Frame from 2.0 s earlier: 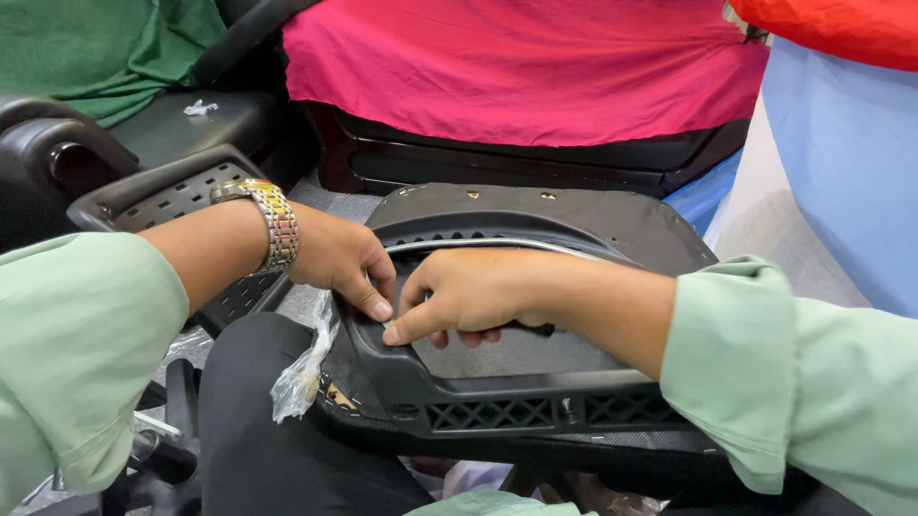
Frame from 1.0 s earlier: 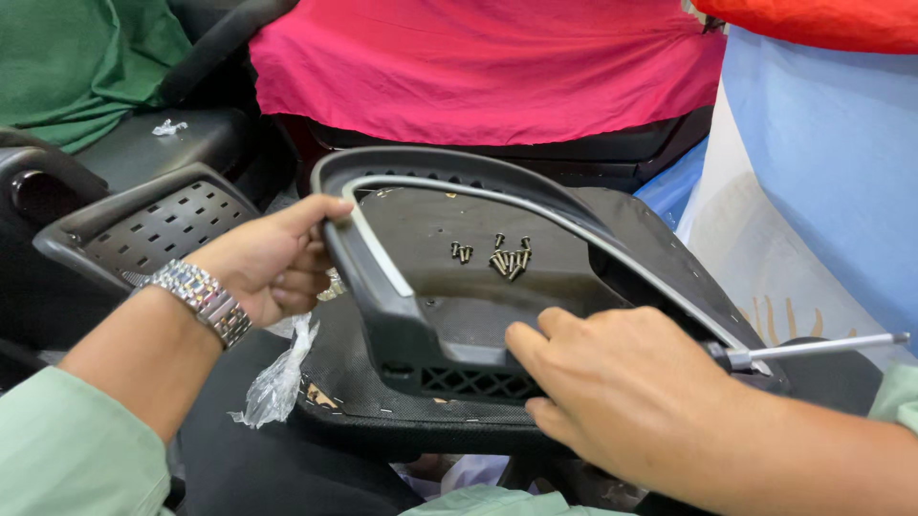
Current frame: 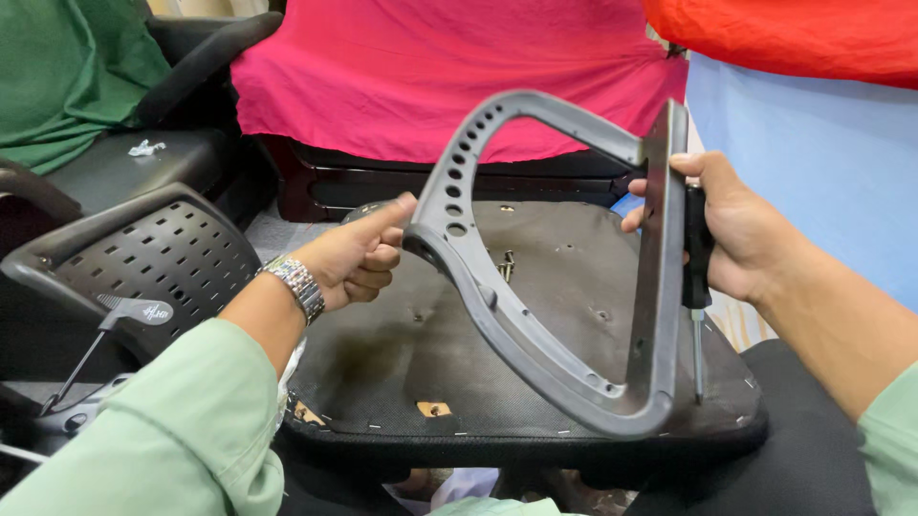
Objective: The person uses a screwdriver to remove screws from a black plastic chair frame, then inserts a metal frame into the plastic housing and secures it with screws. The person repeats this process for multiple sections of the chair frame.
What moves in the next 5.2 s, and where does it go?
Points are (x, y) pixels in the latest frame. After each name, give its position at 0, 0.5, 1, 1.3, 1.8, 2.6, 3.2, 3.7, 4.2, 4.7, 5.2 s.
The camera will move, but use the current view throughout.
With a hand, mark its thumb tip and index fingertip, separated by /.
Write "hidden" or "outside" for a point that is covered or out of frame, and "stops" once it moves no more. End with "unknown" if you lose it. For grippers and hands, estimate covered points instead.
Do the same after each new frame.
black plastic armrest frame with silver trim: (552, 258) (483, 310) (481, 338) (465, 311) (435, 288) (438, 298) (443, 315) stops
black-handled screwdriver: (697, 280) (738, 391) (781, 361) (733, 265) (554, 223) hidden hidden (471, 224) hidden hidden hidden
handful of small silver screws: hidden hidden hidden hidden hidden hidden hidden (350, 215) (399, 277) (404, 290) (411, 312)
small silver screw: hidden hidden hidden hidden hidden hidden hidden hidden (411, 266) (404, 277) (413, 302)
left hand: (397, 193)/(398, 251) (410, 219)/(387, 251) (446, 246)/(419, 268) (422, 212)/(395, 237) (407, 196)/(387, 223) (346, 232)/(318, 269) (327, 266)/(275, 302) (336, 189)/(361, 192) (365, 231)/(407, 211) (374, 248)/(414, 229) (392, 273)/(420, 263)
right hand: (675, 148)/(632, 184) (634, 275)/(634, 319) (659, 326)/(626, 353) (603, 249)/(609, 253) (478, 258)/(445, 234) (478, 255)/(458, 238) (499, 262)/(474, 233) (447, 229)/(432, 213) (427, 273)/(421, 258) (426, 297)/(421, 282) (430, 314)/(424, 299)

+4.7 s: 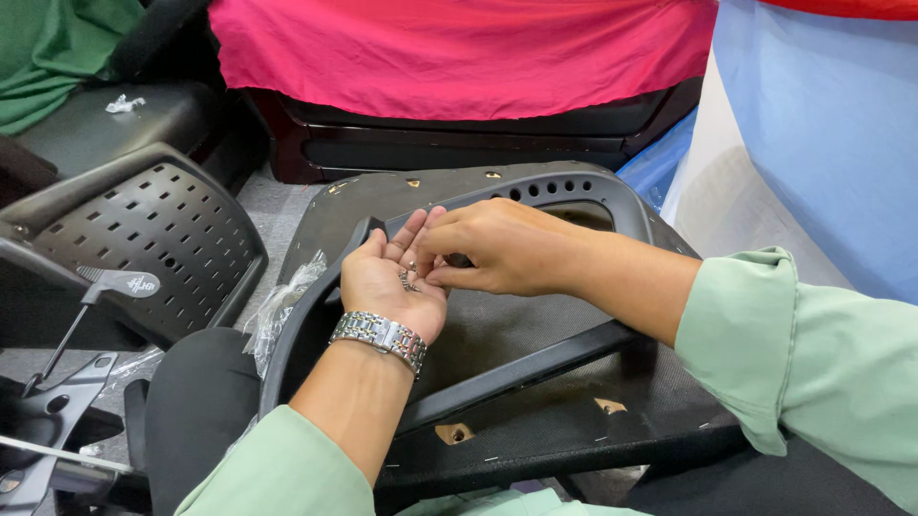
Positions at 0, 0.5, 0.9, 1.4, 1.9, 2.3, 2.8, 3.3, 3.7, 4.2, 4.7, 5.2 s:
black-handled screwdriver: hidden hidden hidden (485, 214) (518, 238) (512, 239) hidden hidden hidden (528, 222) hidden hidden
handful of small silver screws: (407, 278) (415, 301) (419, 301) hidden hidden hidden hidden hidden hidden hidden hidden hidden
small silver screw: (412, 267) (421, 293) (435, 265) (451, 236) (442, 255) (438, 259) hidden hidden hidden hidden (441, 254) hidden
left hand: (374, 233)/(417, 211) (394, 259)/(424, 247) (405, 257)/(421, 253) (457, 267)/(471, 290) (432, 276)/(431, 270) (430, 283)/(423, 257) (434, 289)/(422, 250) (436, 286)/(429, 258) (427, 281)/(429, 259) (427, 276)/(432, 271) (425, 279)/(428, 261) (426, 252)/(422, 248)
right hand: (437, 289)/(429, 272) (440, 306)/(433, 289) (440, 303)/(436, 285) (456, 236)/(450, 227) (453, 255)/(448, 249) (446, 257)/(439, 254) (442, 261)/(438, 247) (442, 251)/(441, 241) (442, 253)/(441, 242) (445, 261)/(439, 243) (448, 258)/(439, 243) (447, 261)/(448, 245)

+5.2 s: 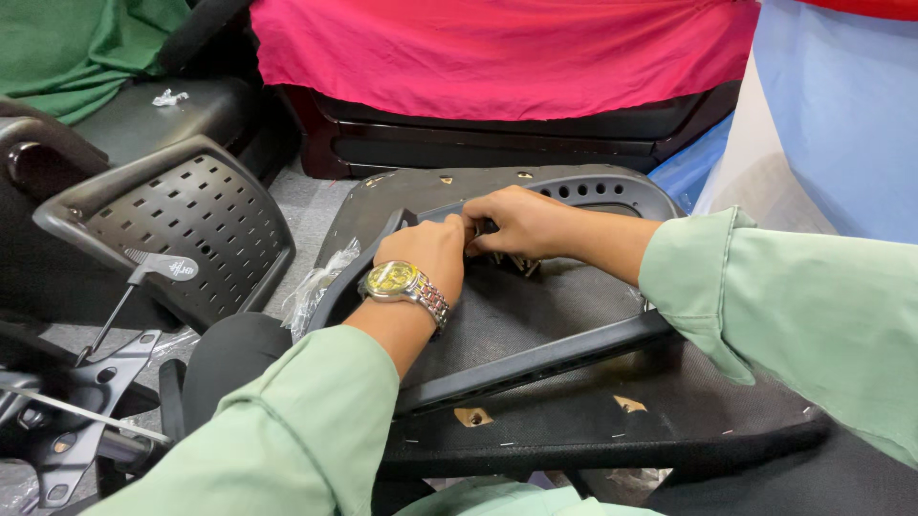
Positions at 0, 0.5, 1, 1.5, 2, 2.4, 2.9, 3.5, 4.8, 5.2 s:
black-handled screwdriver: hidden hidden (547, 174) (495, 163) (501, 165) (486, 160) (477, 156) (479, 173) stops
left hand: (449, 244)/(446, 240) (459, 263)/(452, 252) (452, 252)/(448, 248) (468, 255)/(450, 250) (468, 253)/(453, 252) (463, 260)/(449, 251) stops
right hand: (471, 253)/(471, 238) (468, 253)/(482, 239) (511, 151)/(488, 138) (482, 125)/(495, 109) (493, 127)/(505, 111) (467, 119)/(482, 101) (454, 116)/(469, 95) (476, 165)/(453, 113) (461, 141)/(448, 118) (471, 145)/(453, 113)

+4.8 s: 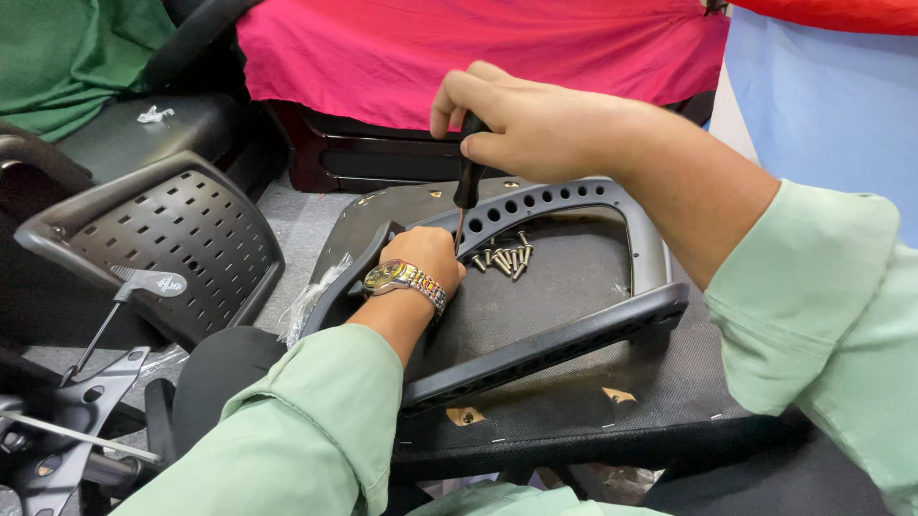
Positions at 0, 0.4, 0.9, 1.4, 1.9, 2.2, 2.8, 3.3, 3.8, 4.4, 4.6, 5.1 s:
black-handled screwdriver: (468, 178) (467, 179) (471, 180) (463, 176) (460, 178) (462, 181) (470, 188) (517, 156) (502, 156) hidden hidden hidden
left hand: (450, 267)/(441, 262) (453, 265)/(440, 261) (452, 266)/(441, 262) (452, 266)/(440, 261) (452, 268)/(440, 262) (450, 267)/(439, 265) (452, 270)/(439, 267) (450, 266)/(442, 262) (425, 193)/(454, 187) (411, 187)/(461, 178) (416, 188)/(473, 176) (422, 203)/(461, 196)
right hand: (454, 149)/(441, 127) (463, 153)/(446, 122) (445, 141)/(419, 112) (447, 146)/(445, 125) (451, 148)/(457, 127) (440, 145)/(418, 116) (465, 163)/(472, 151) (501, 98)/(535, 98) (476, 176)/(466, 160) (468, 229)/(465, 218) (468, 220)/(457, 207) (468, 220)/(462, 207)

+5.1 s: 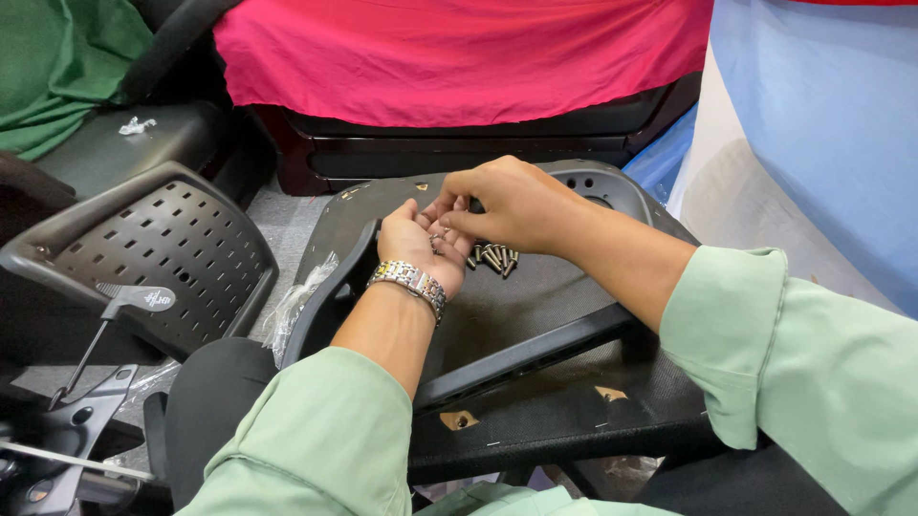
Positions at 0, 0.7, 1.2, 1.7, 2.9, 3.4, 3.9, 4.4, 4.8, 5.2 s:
black plastic armrest frame with silver trim: (470, 304) (470, 304) (470, 304) (470, 304) (470, 304) (470, 304) (470, 304) (488, 294) stops
black-handled screwdriver: hidden (507, 164) hidden hidden (568, 127) (575, 138) (603, 152) (581, 150) (577, 146) (562, 133)
small silver screw: (438, 224) (470, 183) (456, 177) (457, 167) (474, 165) (483, 167) (525, 188) (533, 200) stops
left hand: (406, 203)/(445, 195) (462, 175)/(448, 200) (448, 171)/(454, 184) (448, 162)/(448, 185) (462, 160)/(473, 173) (472, 162)/(478, 177) (517, 183)/(527, 194) (531, 203)/(541, 204) (526, 207)/(540, 206) (519, 202)/(512, 212)
right hand: (451, 220)/(444, 207) (481, 187)/(487, 156) (462, 193)/(465, 166) (463, 173)/(465, 159) (599, 91)/(599, 77) (596, 120)/(619, 102) (621, 140)/(633, 118) (588, 135)/(594, 102) (583, 132)/(584, 99) (557, 116)/(563, 85)

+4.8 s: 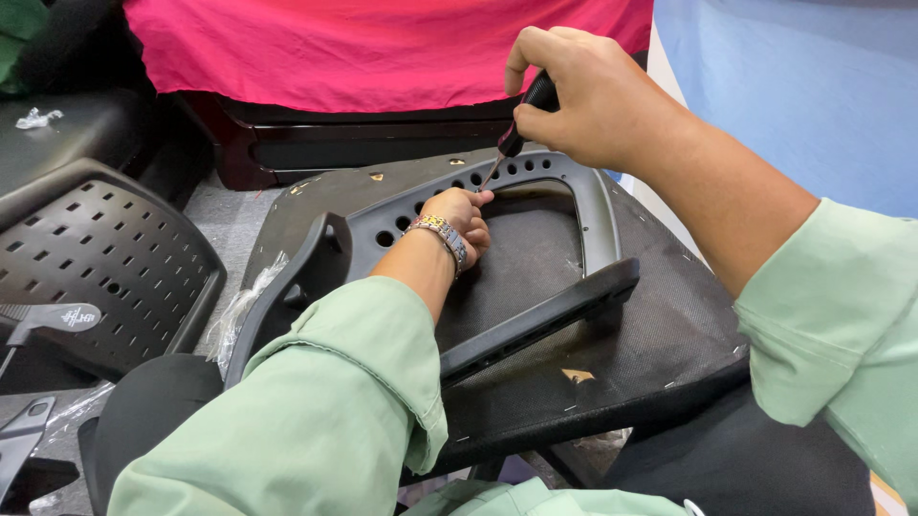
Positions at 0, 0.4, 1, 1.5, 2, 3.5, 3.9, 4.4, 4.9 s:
black-handled screwdriver: (516, 132) (501, 118) (495, 118) (491, 122) (487, 121) (504, 118) (508, 118) (504, 119) (501, 115)
left hand: (474, 198)/(488, 195) (467, 192)/(460, 204) (465, 203)/(464, 201) (472, 209)/(471, 205) (470, 213)/(471, 203) (464, 207)/(475, 202) (458, 204)/(476, 200) (450, 201)/(474, 201) (448, 200)/(472, 201)
right hand: (522, 117)/(520, 82) (495, 100)/(498, 68) (496, 77)/(522, 68) (479, 61)/(503, 70) (472, 62)/(494, 63) (499, 73)/(478, 44) (510, 77)/(501, 59) (504, 84)/(497, 58) (504, 72)/(486, 56)

